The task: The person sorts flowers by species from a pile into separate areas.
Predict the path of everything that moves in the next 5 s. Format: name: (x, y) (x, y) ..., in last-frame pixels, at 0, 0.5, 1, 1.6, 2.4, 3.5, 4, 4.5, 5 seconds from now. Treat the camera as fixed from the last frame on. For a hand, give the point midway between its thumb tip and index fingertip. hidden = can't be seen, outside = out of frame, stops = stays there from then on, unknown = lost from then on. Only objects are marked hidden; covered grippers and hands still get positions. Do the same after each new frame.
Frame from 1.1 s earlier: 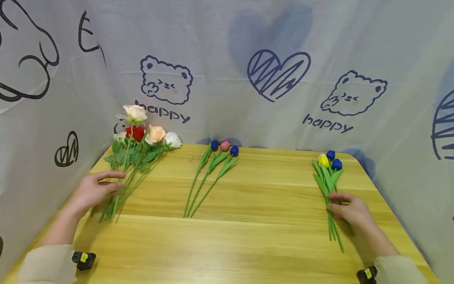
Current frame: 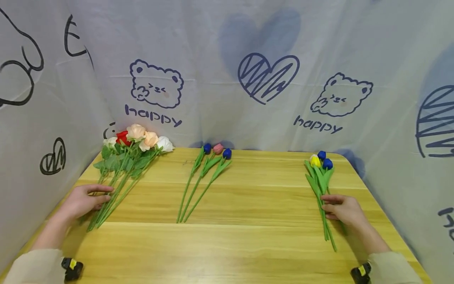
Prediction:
blue tulip: (323, 191) (328, 186) (318, 169) (279, 162) (262, 157) (257, 159) (241, 154) (208, 160) (199, 168)
left hand: (117, 189) (120, 174) (164, 162) (223, 170) (244, 189) (241, 188) (228, 184) (201, 181) (190, 187)
right hand: (316, 199) (316, 190) (302, 179) (267, 169) (251, 168) (248, 169) (268, 167) (304, 178) (314, 199)

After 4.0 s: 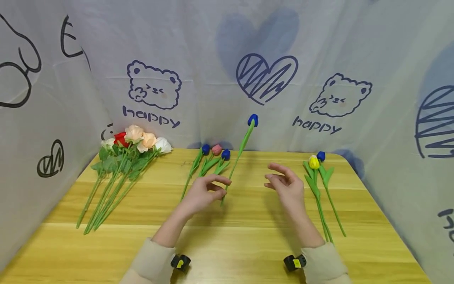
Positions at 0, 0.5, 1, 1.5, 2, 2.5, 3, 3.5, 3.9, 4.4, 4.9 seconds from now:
blue tulip: (238, 156) (205, 161) (196, 170) (199, 175) (200, 176) (200, 177) (199, 176) (206, 181) stops
yellow tulip: (318, 196) (318, 196) (318, 196) (318, 196) (316, 197) (311, 199) (314, 201) (322, 195) (307, 179) (273, 163) (258, 162)
left hand: (227, 185) (199, 183) (188, 189) (192, 197) (192, 198) (192, 198) (192, 198) (191, 195) (202, 180) (242, 184) (245, 193)
right hand: (266, 168) (303, 179) (313, 200) (313, 206) (311, 206) (311, 206) (312, 205) (312, 196) (293, 180) (261, 166) (249, 169)

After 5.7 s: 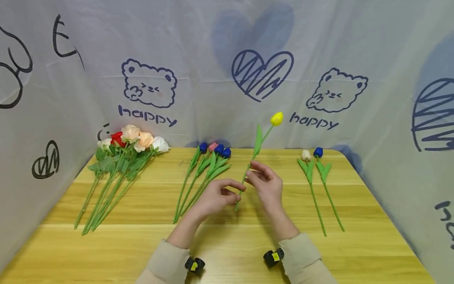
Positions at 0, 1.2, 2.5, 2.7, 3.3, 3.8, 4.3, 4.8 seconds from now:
yellow tulip: (253, 158) (192, 165) (192, 173) stops
pale pink tulip: (311, 189) (311, 189) (309, 185) (309, 185) (313, 183) (304, 168) (276, 159) (261, 161)
left hand: (241, 190) (191, 185) (187, 200) (186, 200) (185, 193) (202, 171) (238, 176) (242, 190)
right hand: (247, 166) (301, 182) (304, 195) (304, 194) (306, 189) (289, 176) (263, 167) (251, 169)

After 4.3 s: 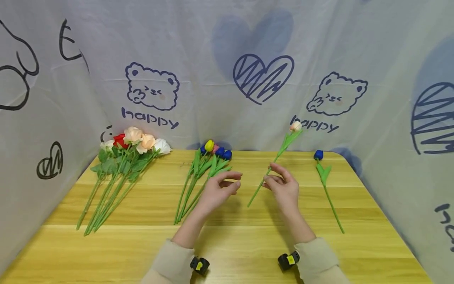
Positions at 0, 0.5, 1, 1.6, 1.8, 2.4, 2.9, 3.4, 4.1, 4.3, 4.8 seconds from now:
pale pink tulip: (275, 159) (260, 163) (258, 164) (257, 161) (256, 158) (232, 154) (210, 163) (203, 170) stops
left hand: (239, 177) (243, 191) (242, 194) (240, 191) (238, 188) (218, 186) (199, 188) (191, 192) (192, 197) stops
right hand: (264, 169) (251, 171) (249, 173) (249, 170) (250, 168) (281, 169) (312, 181) (320, 195) stops

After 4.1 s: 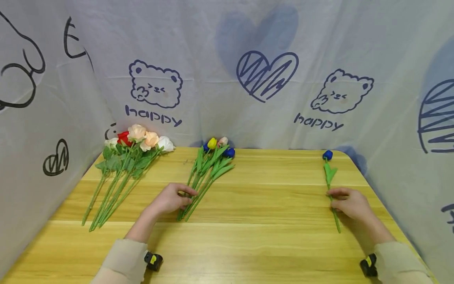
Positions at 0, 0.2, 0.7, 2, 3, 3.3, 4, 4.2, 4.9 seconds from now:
blue tulip: (329, 187) (330, 187) (329, 189) (289, 160) (259, 162) (257, 164) (230, 168) (221, 171) (214, 176)
left hand: (195, 194) (195, 195) (195, 194) (238, 175) (244, 189) (243, 191) (217, 191) (211, 193) (204, 201)
right hand: (321, 196) (322, 195) (324, 196) (278, 170) (250, 170) (249, 171) (224, 172) (217, 175) (212, 179)

